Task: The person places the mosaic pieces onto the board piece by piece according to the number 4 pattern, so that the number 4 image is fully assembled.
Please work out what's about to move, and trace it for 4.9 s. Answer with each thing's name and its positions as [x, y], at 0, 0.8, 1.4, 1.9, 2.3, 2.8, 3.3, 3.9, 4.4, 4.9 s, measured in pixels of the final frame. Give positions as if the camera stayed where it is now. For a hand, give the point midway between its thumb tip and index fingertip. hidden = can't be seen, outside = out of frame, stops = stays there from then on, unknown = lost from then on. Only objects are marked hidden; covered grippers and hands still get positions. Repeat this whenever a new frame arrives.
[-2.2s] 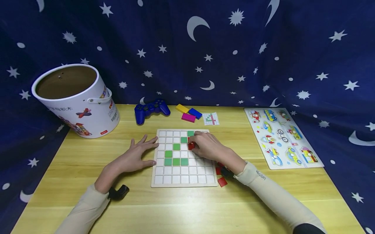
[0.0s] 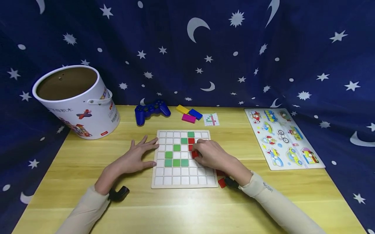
red square mosaic tile: [222, 165] [222, 165] [222, 165] [225, 161] [223, 159] [209, 161] [197, 162] [193, 163] stops
right hand: [198, 157] [200, 158] [224, 164] [231, 166] [228, 163] [212, 163] [199, 165] [196, 166] [209, 166] [224, 173]

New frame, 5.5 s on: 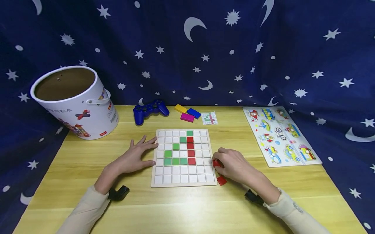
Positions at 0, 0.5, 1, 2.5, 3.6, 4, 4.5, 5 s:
red square mosaic tile: [216, 163] [198, 167] [192, 169] stops
red square mosaic tile: [226, 170] [226, 170] [226, 170] [226, 169] [194, 178] stops
right hand: [219, 167] [201, 170] [195, 173] [230, 172] [198, 182] [197, 181] [218, 179] [227, 183]

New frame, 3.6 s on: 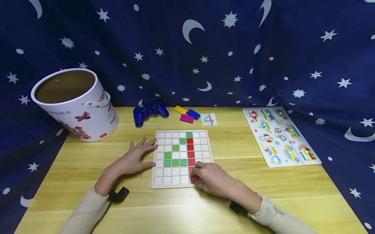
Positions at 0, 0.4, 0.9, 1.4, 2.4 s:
right hand: [198, 182] [197, 182] [218, 180] [226, 184] unknown

